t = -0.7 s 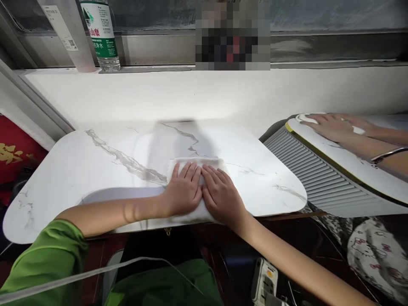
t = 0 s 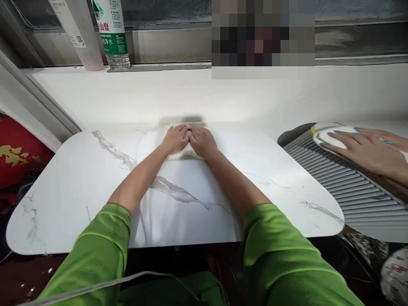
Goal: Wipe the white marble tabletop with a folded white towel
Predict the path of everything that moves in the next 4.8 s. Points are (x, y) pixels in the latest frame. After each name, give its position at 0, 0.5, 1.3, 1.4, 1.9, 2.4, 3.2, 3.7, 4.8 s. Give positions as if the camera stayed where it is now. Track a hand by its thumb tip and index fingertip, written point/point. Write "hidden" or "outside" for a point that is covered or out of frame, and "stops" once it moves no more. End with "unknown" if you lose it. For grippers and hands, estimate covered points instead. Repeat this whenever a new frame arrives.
folded white towel: (189, 143) (182, 167) (161, 150) (160, 145) (147, 180) (123, 201) (101, 155) (63, 208) (110, 156)
left hand: (188, 136)/(189, 129) (182, 161)/(185, 149) (160, 141)/(164, 134) (158, 136)/(162, 130) (147, 169)/(151, 157) (121, 191)/(126, 174) (99, 146)/(104, 140) (59, 197)/(72, 181) (103, 149)/(108, 142)
right hand: (192, 136)/(187, 132) (185, 161)/(184, 149) (162, 145)/(161, 136) (162, 140)/(160, 132) (148, 174)/(150, 159) (122, 196)/(123, 178) (98, 151)/(103, 141) (59, 204)/(68, 186) (110, 150)/(107, 143)

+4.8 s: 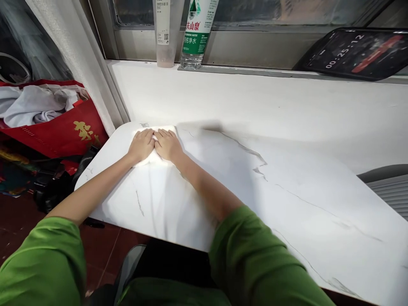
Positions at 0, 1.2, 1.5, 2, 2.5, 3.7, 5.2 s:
folded white towel: (155, 146) (199, 147) (220, 180) (253, 200) (249, 153) (313, 164) (256, 151)
left hand: (152, 139)/(155, 132) (199, 137)/(203, 132) (220, 168)/(220, 156) (252, 192)/(251, 175) (250, 144)/(252, 137) (325, 157)/(317, 146) (262, 142)/(260, 134)
right hand: (158, 140)/(154, 134) (205, 140)/(201, 132) (225, 170)/(218, 156) (262, 192)/(246, 173) (257, 145)/(248, 137) (327, 155)/(309, 146) (265, 142)/(258, 135)

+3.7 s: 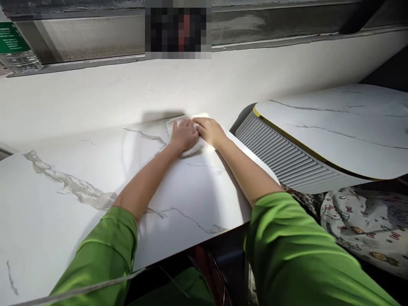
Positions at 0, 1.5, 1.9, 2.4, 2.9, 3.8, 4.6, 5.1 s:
folded white towel: (195, 136) (158, 142) (149, 171) (125, 228) (113, 153) (56, 215) (18, 232) outside
left hand: (196, 129)/(192, 121) (153, 133)/(154, 126) (144, 164)/(144, 150) (119, 217)/(125, 193) (104, 144)/(110, 137) (47, 206)/(57, 188) (7, 229)/(23, 205) outside
right hand: (197, 127)/(188, 123) (158, 133)/(155, 127) (149, 162)/(146, 150) (126, 215)/(120, 193) (110, 146)/(110, 143) (50, 213)/(49, 197) (12, 230)/(20, 204) outside

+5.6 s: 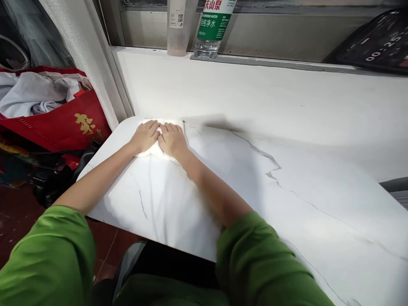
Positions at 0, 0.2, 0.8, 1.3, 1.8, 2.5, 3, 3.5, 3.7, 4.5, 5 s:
folded white towel: (157, 139) (171, 162) (195, 162) (223, 167) (272, 232) (272, 167) (395, 275) (324, 169) (298, 158) (287, 236) (258, 155)
left hand: (157, 131)/(161, 125) (169, 153)/(171, 143) (195, 154)/(196, 142) (225, 157)/(226, 146) (273, 224)/(271, 197) (278, 158)/(278, 147) (401, 269)/(386, 233) (332, 162)/(327, 150) (309, 149)/(303, 139) (292, 231)/(291, 205) (263, 148)/(263, 138)
right hand: (161, 134)/(160, 126) (174, 157)/(172, 145) (198, 158)/(191, 145) (228, 160)/(222, 147) (279, 228)/(267, 198) (284, 158)/(275, 147) outside/(378, 231) (334, 161)/(321, 150) (311, 149)/(297, 141) (299, 231)/(286, 202) (269, 148)/(258, 140)

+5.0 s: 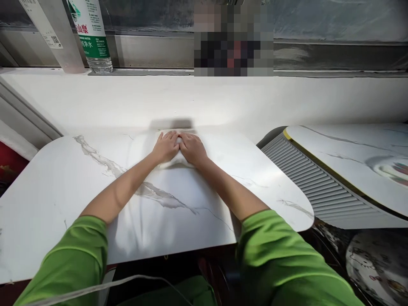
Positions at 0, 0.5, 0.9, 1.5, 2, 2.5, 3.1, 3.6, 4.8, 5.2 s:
folded white towel: (179, 150) (174, 168) (160, 216) (148, 150) (119, 216) (111, 161) (72, 189) (52, 184) (134, 180) (145, 150)
left hand: (178, 143)/(179, 135) (173, 161)/(174, 149) (159, 208)/(163, 187) (145, 141)/(149, 135) (116, 203)/(122, 183) (108, 149)/(114, 144) (68, 177)/(78, 166) (35, 180)/(52, 171) (129, 176)/(131, 159) (141, 145)/(145, 136)
right hand: (183, 142)/(177, 138) (176, 160)/(172, 150) (161, 211)/(158, 189) (148, 145)/(146, 136) (118, 212)/(120, 188) (110, 159)/(111, 147) (70, 188)/(77, 168) (37, 193)/(49, 171) (137, 172)/(129, 164) (148, 144)/(147, 136)

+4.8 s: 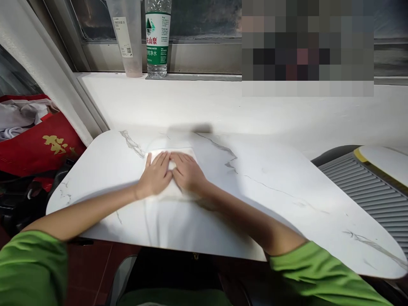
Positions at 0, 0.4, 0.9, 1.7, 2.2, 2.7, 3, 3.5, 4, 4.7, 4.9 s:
folded white towel: (171, 175) (182, 149) (256, 218) (264, 153) (259, 205) (230, 172) (221, 150) (206, 201) (176, 164) (118, 184) (88, 199)
left hand: (168, 170)/(170, 155) (180, 143)/(183, 135) (261, 216)/(252, 190) (268, 143)/(265, 136) (260, 197)/(257, 179) (231, 160)/(231, 150) (222, 141)/(221, 134) (209, 194)/(210, 176) (177, 154)/(179, 147) (118, 178)/(124, 164) (87, 192)/(96, 175)
right hand: (176, 168)/(168, 159) (186, 143)/(184, 136) (261, 210)/(245, 187) (272, 143)/(262, 138) (266, 196)/(256, 178) (237, 160)/(228, 153) (228, 141)/(221, 137) (212, 194)/(209, 176) (181, 155)/(177, 150) (118, 179)/(123, 164) (86, 194)/(92, 177)

